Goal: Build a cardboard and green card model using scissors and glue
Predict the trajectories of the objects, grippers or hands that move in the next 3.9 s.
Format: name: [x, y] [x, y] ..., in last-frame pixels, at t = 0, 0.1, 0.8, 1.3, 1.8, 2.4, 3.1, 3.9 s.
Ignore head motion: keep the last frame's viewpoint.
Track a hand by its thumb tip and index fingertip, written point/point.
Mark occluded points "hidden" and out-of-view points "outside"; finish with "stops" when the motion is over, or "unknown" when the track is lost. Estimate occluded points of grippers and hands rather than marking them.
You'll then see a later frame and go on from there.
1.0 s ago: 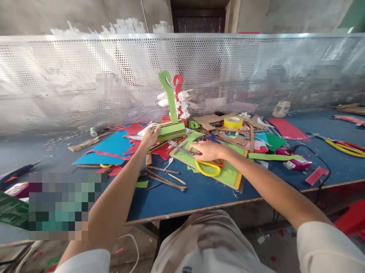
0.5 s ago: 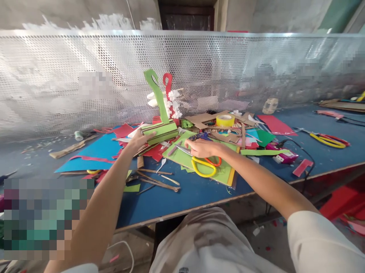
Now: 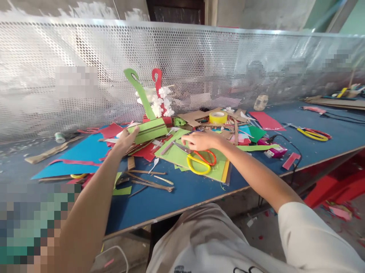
green cardboard swan model: [149, 129] [149, 129] [150, 130] [152, 124] [154, 123] [158, 128] stops
long green card strip: [258, 148] [258, 148] [253, 147] [188, 127] [205, 126] [199, 118] [145, 139] [152, 137]
left hand: [139, 126]/[137, 129] [140, 128]/[138, 129] [144, 131]/[134, 127] [149, 133]/[134, 120] [151, 130]/[133, 118] [153, 136]/[141, 125] [145, 144]/[138, 123] [143, 136]/[138, 140]
right hand: [192, 145]/[187, 146] [196, 140]/[195, 141] [240, 150]/[244, 146] [192, 125]/[189, 127] [207, 123]/[209, 123] [198, 115]/[200, 114] [155, 135]/[154, 135] [170, 128]/[169, 127]

